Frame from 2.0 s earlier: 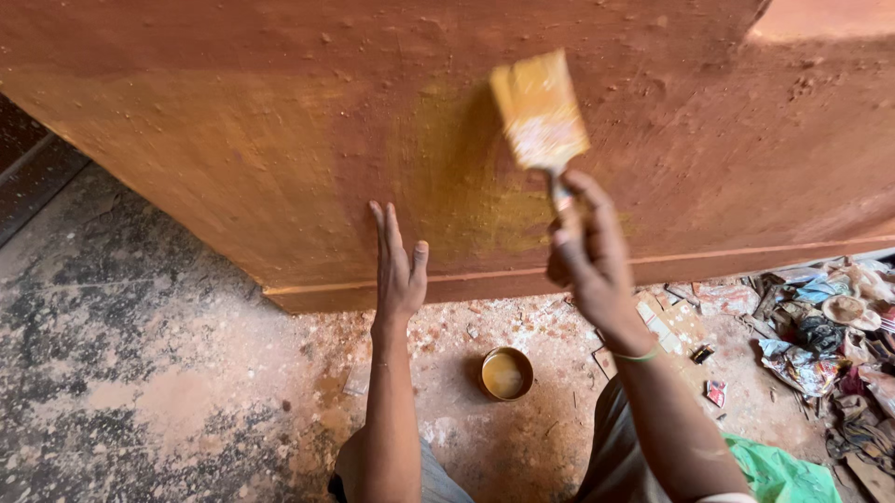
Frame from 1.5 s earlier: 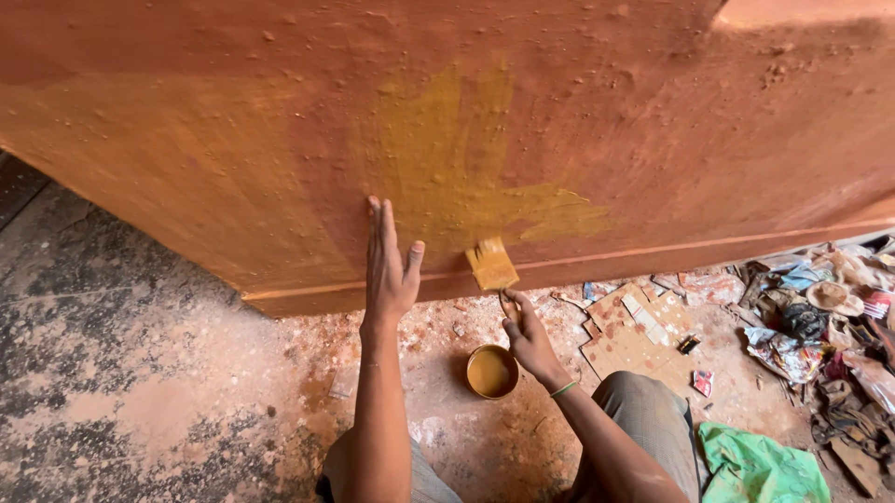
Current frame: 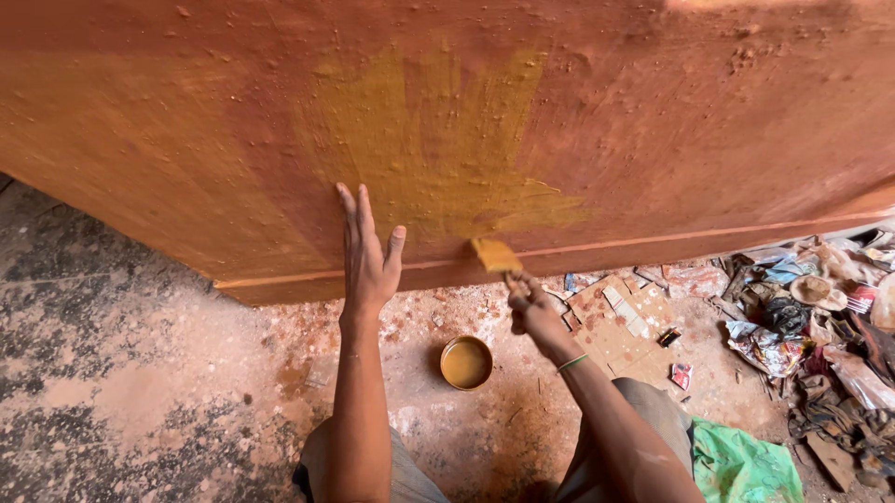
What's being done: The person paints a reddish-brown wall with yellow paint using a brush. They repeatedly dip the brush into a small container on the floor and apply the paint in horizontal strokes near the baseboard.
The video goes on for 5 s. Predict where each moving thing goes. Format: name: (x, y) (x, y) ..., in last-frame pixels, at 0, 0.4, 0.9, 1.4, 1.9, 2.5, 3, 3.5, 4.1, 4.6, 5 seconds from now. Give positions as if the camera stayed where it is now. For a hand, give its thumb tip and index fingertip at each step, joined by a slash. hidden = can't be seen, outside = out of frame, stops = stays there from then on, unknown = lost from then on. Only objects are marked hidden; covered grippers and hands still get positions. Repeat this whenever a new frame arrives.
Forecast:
wide flat paintbrush: (503, 264) (588, 160) (532, 245) (557, 225) (566, 212) (535, 238) (536, 182) (481, 271) (527, 175) (444, 230) (457, 251)
right hand: (510, 296)/(511, 272) (597, 248)/(606, 202) (538, 292)/(541, 262) (573, 272)/(568, 245) (575, 262)/(574, 235) (548, 273)/(542, 251) (543, 253)/(547, 215) (490, 311)/(490, 286) (549, 260)/(545, 208) (454, 293)/(452, 255) (471, 283)/(462, 260)

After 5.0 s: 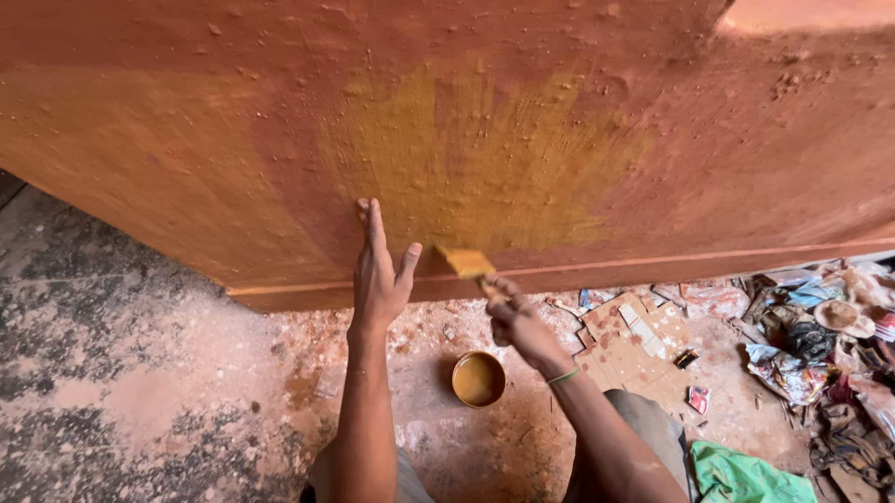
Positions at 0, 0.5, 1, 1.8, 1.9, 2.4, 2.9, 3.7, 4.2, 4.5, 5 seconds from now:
wide flat paintbrush: (474, 267) (598, 185) (456, 286) (623, 206) (563, 231) (596, 226) (628, 222) (691, 242) (517, 261) (628, 244) (519, 253)
right hand: (487, 300)/(479, 276) (577, 275)/(600, 227) (468, 322)/(467, 295) (585, 265)/(614, 231) (540, 284)/(555, 254) (607, 268)/(597, 251) (612, 261)/(607, 269) (668, 274)/(671, 260) (540, 304)/(530, 284) (611, 284)/(611, 269) (512, 305)/(515, 281)

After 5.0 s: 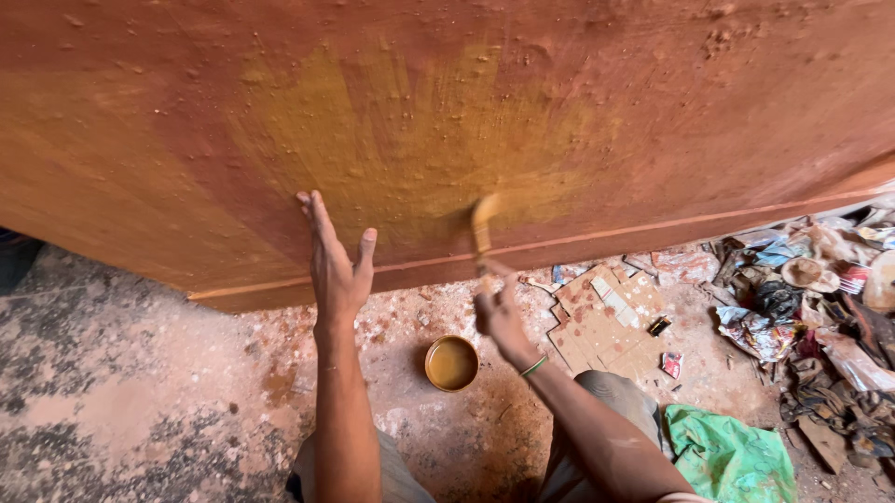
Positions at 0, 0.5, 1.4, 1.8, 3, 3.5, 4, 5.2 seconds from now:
wide flat paintbrush: (482, 235) (516, 239) (520, 220) (621, 215) (622, 208) (488, 232) (635, 224) (622, 227)
right hand: (479, 288)/(481, 263) (511, 277)/(512, 257) (518, 271)/(516, 252) (594, 244)/(601, 229) (591, 242)/(601, 228) (496, 283)/(495, 260) (603, 244)/(618, 232) (589, 253)/(606, 241)

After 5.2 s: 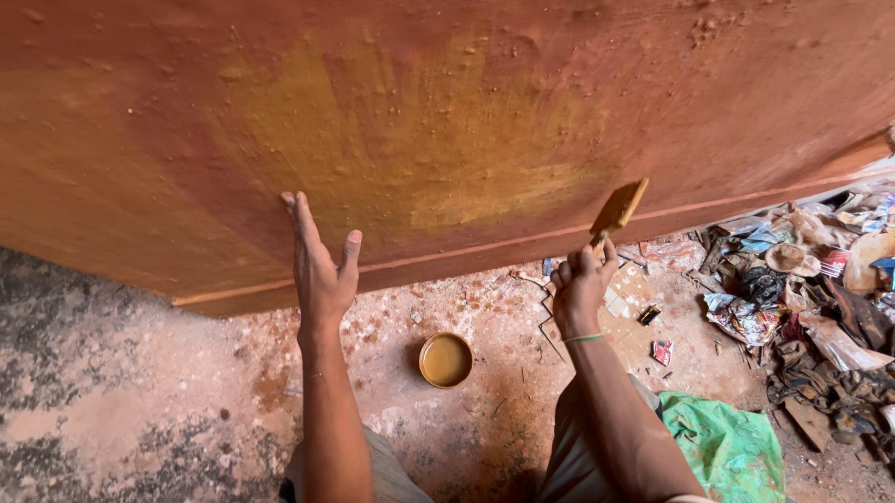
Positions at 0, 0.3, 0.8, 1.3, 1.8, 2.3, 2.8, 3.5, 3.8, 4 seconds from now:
wide flat paintbrush: (613, 219) (525, 220) (483, 239) (538, 218) (438, 239) (601, 210) (454, 233) (554, 212) (506, 149) (467, 143)
left hand: (358, 230)/(294, 194) (360, 236)/(298, 198) (356, 235)/(296, 198) (360, 239)/(300, 197) (361, 240)/(301, 200) (361, 239)/(301, 199) (364, 240)/(304, 200) (344, 239)/(296, 201) (336, 219)/(280, 176) (334, 208)/(281, 164)
right hand: (580, 247)/(597, 233) (503, 266)/(510, 247) (479, 285)/(482, 260) (515, 261)/(529, 243) (453, 293)/(448, 270) (565, 248)/(582, 232) (459, 290)/(459, 267) (545, 279)/(557, 242) (500, 240)/(521, 187) (464, 223)/(469, 180)

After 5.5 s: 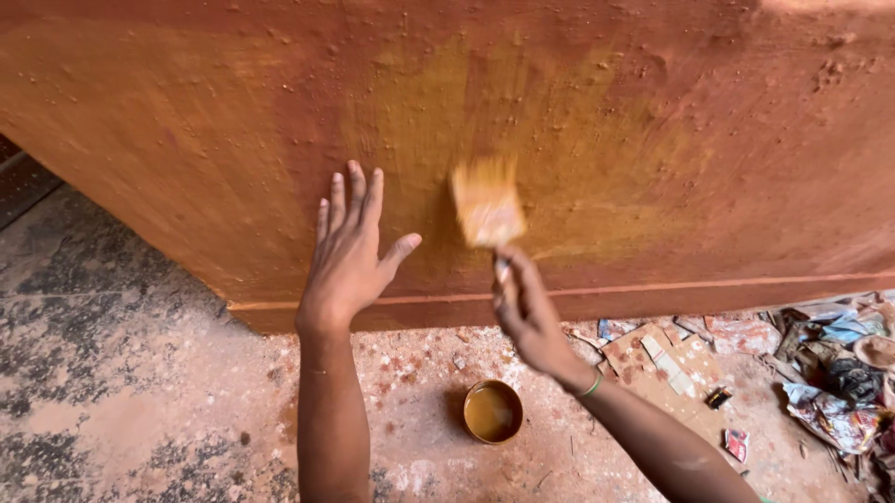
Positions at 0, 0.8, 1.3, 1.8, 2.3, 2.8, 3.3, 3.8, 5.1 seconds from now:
wide flat paintbrush: (492, 224) (498, 185) (471, 241) (436, 272) (474, 150) (416, 289) (497, 206) (518, 231) (544, 251)
left hand: (417, 237)/(371, 168) (414, 243)/(370, 184) (409, 245)/(365, 187) (403, 246)/(360, 185) (372, 237)/(341, 180) (365, 238)/(327, 185) (420, 239)/(386, 181) (434, 240)/(401, 183) (442, 241)/(407, 186)
right hand: (497, 296)/(497, 245) (531, 273)/(513, 211) (477, 315)/(464, 272) (456, 303)/(441, 288) (487, 278)/(485, 206) (428, 336)/(415, 310) (530, 273)/(515, 231) (520, 298)/(516, 263) (537, 310)/(537, 282)

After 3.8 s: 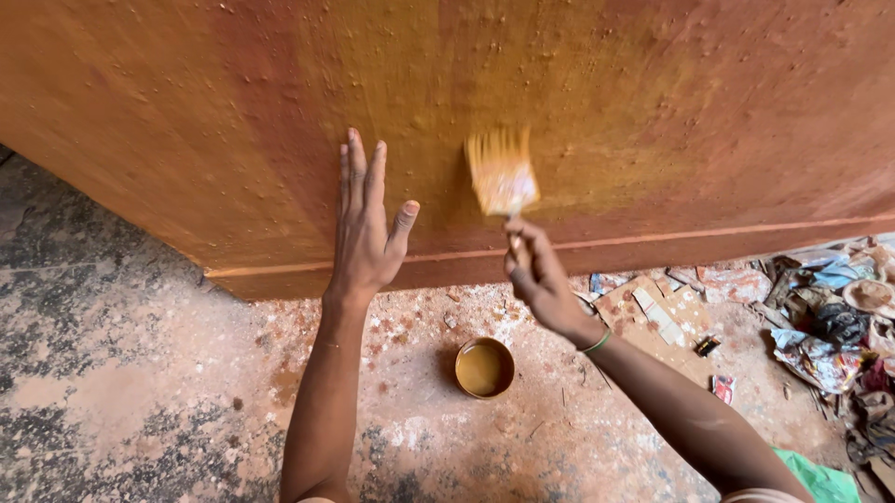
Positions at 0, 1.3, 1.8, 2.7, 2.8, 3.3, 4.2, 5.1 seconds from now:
wide flat paintbrush: (506, 191) (534, 214) (514, 257) (550, 198) (532, 243) (537, 211) (548, 249) (603, 133)
left hand: (414, 202)/(377, 140) (424, 204)/(384, 144) (427, 207)/(391, 146) (433, 208)/(394, 149) (433, 207)/(397, 149) (435, 208)/(395, 149) (440, 206)/(396, 145) (443, 209)/(399, 147)
right hand: (509, 264)/(504, 227) (528, 277)/(528, 247) (521, 285)/(515, 273) (544, 263)/(544, 234) (531, 299)/(530, 272) (554, 247)/(542, 227) (550, 300)/(548, 276) (596, 233)/(599, 188)

